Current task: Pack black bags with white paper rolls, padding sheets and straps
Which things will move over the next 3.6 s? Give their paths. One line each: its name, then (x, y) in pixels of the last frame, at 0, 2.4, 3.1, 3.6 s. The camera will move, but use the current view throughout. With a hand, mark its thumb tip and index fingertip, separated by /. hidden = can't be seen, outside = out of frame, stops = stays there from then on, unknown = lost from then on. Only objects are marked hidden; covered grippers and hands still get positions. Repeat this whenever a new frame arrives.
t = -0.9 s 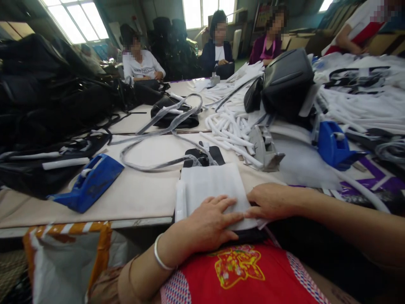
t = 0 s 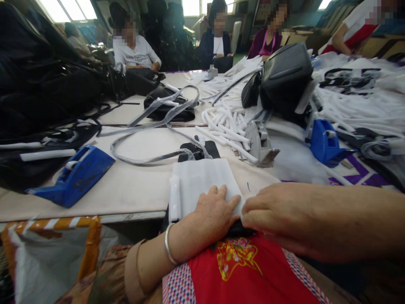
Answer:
black bag: (202, 191) (185, 193) stops
white padding sheet: (204, 186) (195, 193) stops
plastic-wrapped black strap: (142, 150) (142, 150) (142, 150) (148, 134)
long white paper roll: (242, 211) (225, 194) stops
left hand: (239, 216)/(238, 201) (165, 191)/(164, 177) (146, 165)/(148, 166) (147, 123)/(149, 123)
right hand: (264, 234)/(251, 235) (235, 187)/(231, 171) (240, 178)/(235, 175) (241, 179)/(237, 176)

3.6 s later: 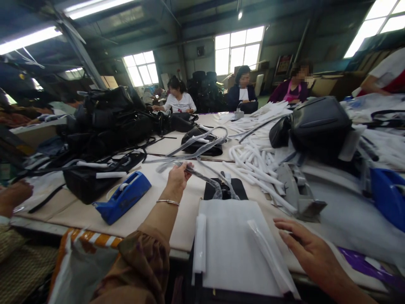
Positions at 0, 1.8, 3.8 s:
plastic-wrapped black strap: (187, 169) (284, 163) (273, 191)
left hand: (187, 160)/(188, 160) (220, 194)/(217, 194) (223, 172)/(222, 179)
right hand: (280, 232)/(274, 227) outside (325, 208)/(302, 201)

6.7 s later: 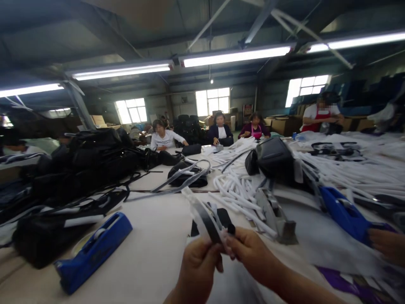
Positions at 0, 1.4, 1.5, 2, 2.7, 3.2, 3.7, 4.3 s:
plastic-wrapped black strap: (208, 221) (210, 226) (209, 223) (212, 227) (212, 226) (204, 233) (200, 237) (202, 239)
left hand: (224, 245)/(231, 256) (215, 244)/(215, 260) (215, 243)/(212, 255) (225, 266)/(229, 274) (220, 259)/(224, 270) (208, 248)/(206, 259) (204, 249)/(202, 263) (207, 254)/(203, 269)
right hand: (223, 235)/(230, 253) (220, 256)/(230, 268) (221, 258)/(226, 271) (222, 245)/(234, 254) (221, 245)/(229, 257) (213, 269)/(218, 278) (208, 266)/(217, 274) (204, 258)/(213, 263)

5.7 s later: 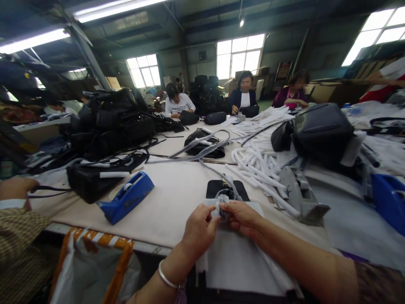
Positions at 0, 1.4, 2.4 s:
black bag: (234, 241) (240, 247) (240, 247)
plastic-wrapped black strap: (221, 203) (228, 197) (228, 197)
short white paper roll: (202, 262) (219, 234) (221, 228)
left hand: (215, 217)/(214, 216) (215, 241)/(217, 243) (222, 241)/(225, 244)
right hand: (218, 205)/(225, 208) (218, 234)/(221, 239) (218, 233)/(221, 241)

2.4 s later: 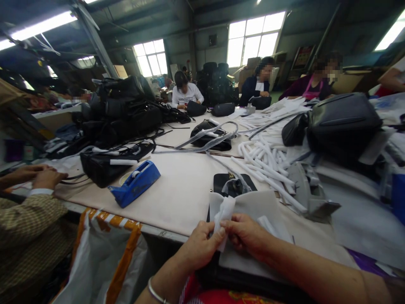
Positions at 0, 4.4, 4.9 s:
flat metal tool: hidden (279, 193) (274, 204)
right hand: (220, 222)/(222, 230) (298, 200)/(295, 205) (278, 209)/(280, 210)

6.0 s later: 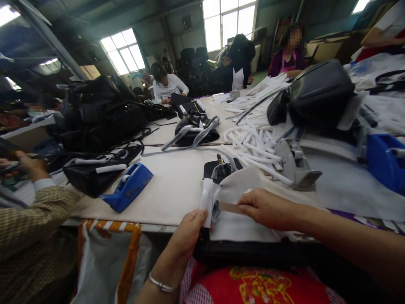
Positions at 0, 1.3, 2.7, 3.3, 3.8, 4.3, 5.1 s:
black bag: (237, 218) (220, 214) (227, 215) (227, 219) hidden hidden (231, 216)
short white paper roll: (207, 201) (210, 205) (213, 208) (207, 227) hidden hidden (215, 224)
flat metal tool: (232, 208) (197, 210) hidden (205, 216) (208, 215) (211, 213) (212, 215)
left hand: (208, 208)/(211, 223) (210, 217)/(210, 231) (213, 220)/(209, 232) (215, 226)/(215, 231) unknown
right hand: (242, 211)/(245, 219) (207, 216)/(210, 217) (222, 225)/(220, 230) (212, 222)/(213, 229) (212, 223)/(212, 219) (213, 222)/(213, 219) (218, 217)/(219, 223)

